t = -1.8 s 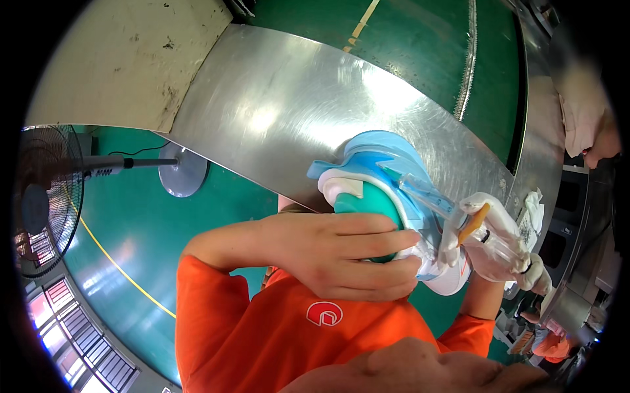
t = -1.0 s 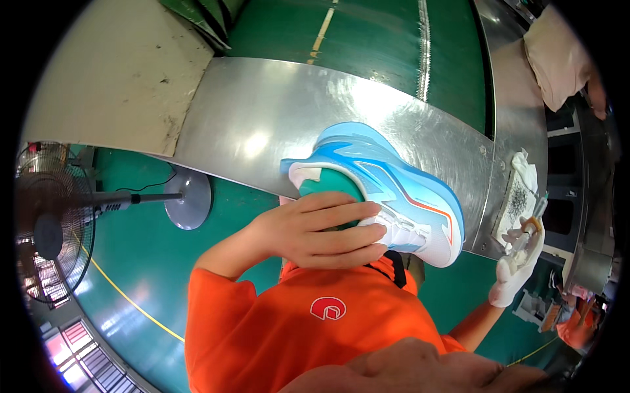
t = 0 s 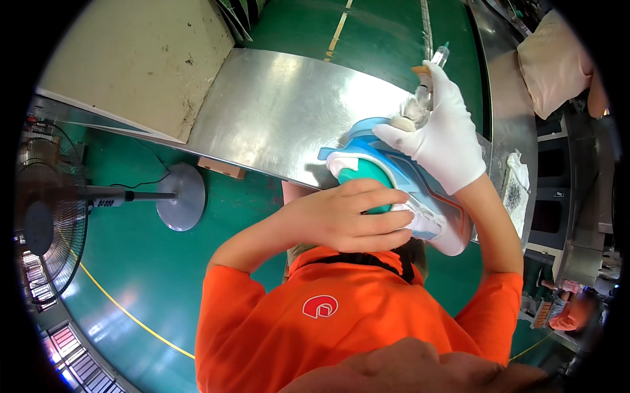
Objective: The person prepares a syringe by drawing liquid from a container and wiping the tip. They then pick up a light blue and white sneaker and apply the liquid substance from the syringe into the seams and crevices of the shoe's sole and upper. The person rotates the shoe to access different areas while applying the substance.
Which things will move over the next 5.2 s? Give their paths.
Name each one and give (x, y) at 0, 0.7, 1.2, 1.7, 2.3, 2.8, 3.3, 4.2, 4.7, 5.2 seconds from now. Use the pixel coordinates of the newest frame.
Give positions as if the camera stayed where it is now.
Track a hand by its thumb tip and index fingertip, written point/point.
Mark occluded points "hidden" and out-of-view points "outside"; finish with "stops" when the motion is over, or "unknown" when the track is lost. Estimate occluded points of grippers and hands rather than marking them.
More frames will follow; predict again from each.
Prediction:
light blue and white sneaker: (402, 182) (392, 165) (404, 173) (390, 183) (379, 187) (380, 192) (381, 189) (387, 202) (385, 190) (398, 183)
clear syringe with orange flange: (424, 88) (395, 57) (483, 91) (477, 153) (477, 162) (480, 159) (480, 159) (476, 164) (478, 152) (482, 143)
left hand: (383, 232)/(402, 231) (398, 229)/(413, 224) (387, 231)/(404, 230) (350, 239)/(360, 188) (341, 182)/(366, 130) (356, 166)/(387, 132) (361, 133)/(388, 118) (373, 185)/(393, 134) (361, 160)/(399, 123) (334, 129)/(355, 98)
right hand: (389, 129)/(425, 70) (385, 103)/(379, 38) (437, 120)/(484, 76) (432, 167)/(493, 133) (422, 179)/(493, 144) (428, 176)/(492, 143) (428, 178)/(493, 144) (422, 183)/(489, 149) (430, 163)/(491, 131) (435, 155)/(492, 128)

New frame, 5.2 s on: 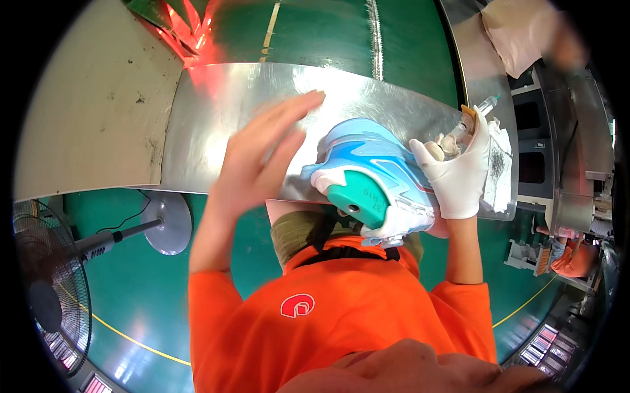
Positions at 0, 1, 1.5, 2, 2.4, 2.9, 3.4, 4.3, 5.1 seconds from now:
light blue and white sneaker: (382, 179) (402, 173) (400, 158) (393, 154) (394, 156) (392, 158) (392, 162) (392, 170) (399, 178)
clear syringe with orange flange: (463, 126) (489, 221) (458, 165) (444, 154) (443, 154) (447, 152) (454, 154) (459, 175) (475, 188)
left hand: (308, 146)/(325, 107) (375, 207)/(396, 203) (392, 200)/(416, 207) (400, 205)/(421, 208) (400, 206)/(422, 209) (394, 209)/(418, 212) (387, 212)/(414, 217) (381, 216)/(399, 220) (377, 207)/(389, 202)
right hand: (416, 144)/(471, 108) (473, 245)/(491, 209) (522, 197)/(453, 154) (503, 163)/(438, 146) (508, 172)/(437, 147) (512, 161)/(438, 146) (518, 156)/(445, 155) (526, 204)/(461, 170) (527, 209)/(477, 183)

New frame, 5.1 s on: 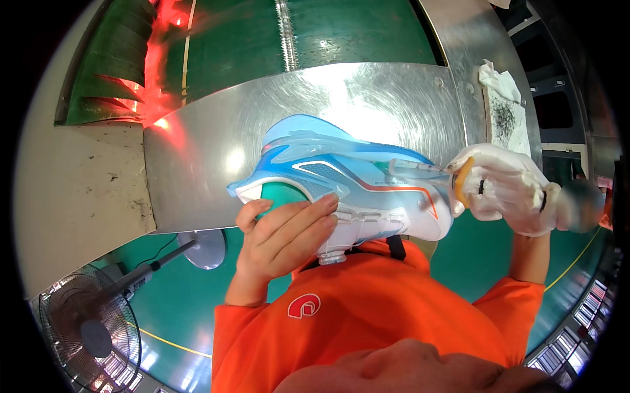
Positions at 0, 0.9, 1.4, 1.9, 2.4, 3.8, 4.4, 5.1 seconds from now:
light blue and white sneaker: (340, 185) (376, 180) (384, 172) (390, 168) (390, 175) (345, 165) (366, 156) (374, 160)
clear syringe with orange flange: (448, 178) (498, 183) (500, 191) (505, 205) (525, 212) hidden (490, 138) (490, 138)
left hand: (319, 225)/(326, 220) (334, 235)/(354, 208) (354, 229)/(355, 205) (360, 221)/(359, 200) (353, 221)/(363, 200) (307, 199)/(315, 190) (306, 191)/(326, 164) (324, 194)/(334, 162)
right hand: (534, 203)/(456, 167) (539, 207)/(498, 172) (523, 206)/(496, 180) (525, 228)/(503, 197) (545, 276)/(525, 200) (497, 152)/(492, 102) (475, 161)/(479, 114) (484, 143)/(474, 107)

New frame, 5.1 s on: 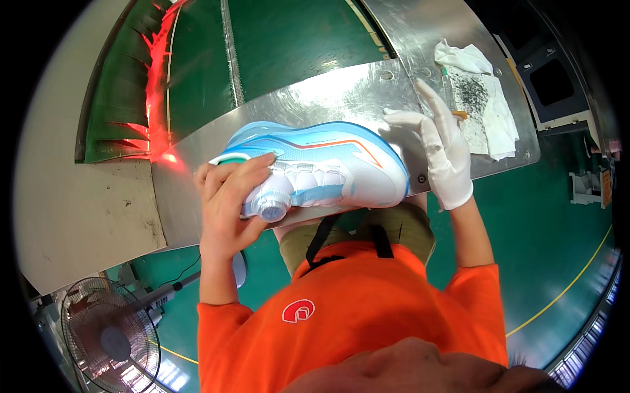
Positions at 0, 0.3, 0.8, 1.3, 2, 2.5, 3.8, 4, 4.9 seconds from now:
light blue and white sneaker: (310, 165) (306, 169) (303, 151) (286, 146) (256, 154) (257, 152) (262, 140) (264, 139) (272, 131)
left hand: (273, 202)/(266, 172) (271, 208)/(261, 185) (273, 198)/(252, 180) (265, 212)/(230, 194) (214, 68)/(220, 34) (177, 109)/(198, 101) (196, 98)/(204, 116) (195, 102)/(196, 108) (199, 149)/(206, 171)
right hand: (425, 122)/(414, 89) (425, 159)/(404, 124) (454, 178)/(447, 141) (285, 124)/(322, 58) (227, 113)/(263, 52) (319, 189)/(314, 139) (317, 169)/(315, 136) (315, 167)/(314, 134) (390, 157)/(406, 107)

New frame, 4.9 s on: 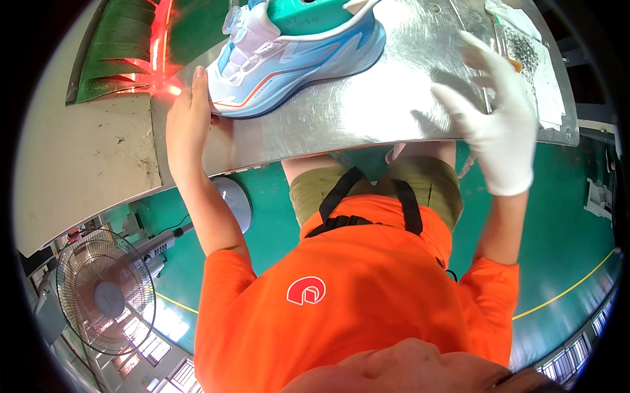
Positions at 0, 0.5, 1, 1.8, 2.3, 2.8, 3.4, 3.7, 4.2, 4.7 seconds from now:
light blue and white sneaker: (290, 54) (288, 58) (292, 53) (299, 60) (314, 81) (314, 78) (306, 78) (309, 82) (303, 68) (273, 125)
left hand: (201, 70)/(209, 99) (200, 67)/(207, 85) (200, 67)/(208, 81) (283, 47)/(258, 13) (307, 49)/(285, 23) (303, 41)/(285, 17) (305, 41)/(288, 20) (309, 49)/(290, 32) (313, 55)/(270, 27) (315, 79)/(342, 42)
right hand: (440, 85)/(462, 35) (353, 66)/(391, 3) (367, 48)/(363, 12) (462, 94)/(459, 51) (459, 91)/(476, 34) (439, 78)/(456, 17) (409, 65)/(407, 10) (471, 90)/(500, 42) (493, 113)/(491, 66) (485, 38)/(488, 31)

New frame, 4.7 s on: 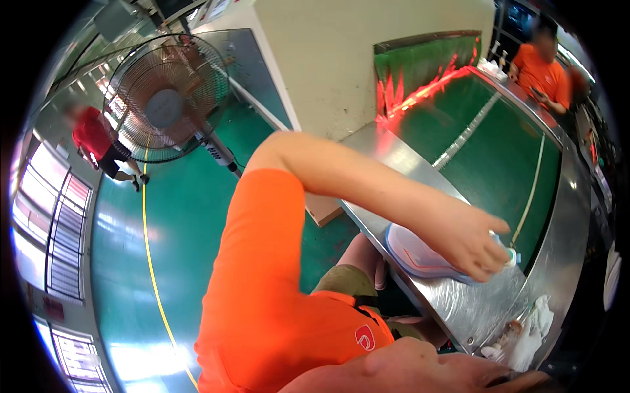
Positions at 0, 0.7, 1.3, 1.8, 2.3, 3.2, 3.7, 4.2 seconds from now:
light blue and white sneaker: (433, 255) (478, 251) (443, 268) (450, 270) (461, 276) (478, 236) (467, 242) (486, 269)
clear syringe with orange flange: (507, 336) (507, 336) (507, 336) (507, 336) (507, 344) (501, 350) (499, 353) (498, 357)
left hand: (468, 267)/(491, 269) (451, 238)/(474, 238) (410, 267)/(428, 279) (417, 266)/(434, 272) (428, 266)/(453, 262) (483, 217)/(470, 193) (470, 217)/(450, 215) (489, 247)/(480, 224)
right hand: (521, 315)/(526, 314) (474, 362)/(511, 329) (478, 365)/(510, 331) (476, 365)/(511, 328) (473, 350)/(515, 336) (467, 346)/(510, 344) (466, 350)/(507, 347) (465, 358)/(505, 353)

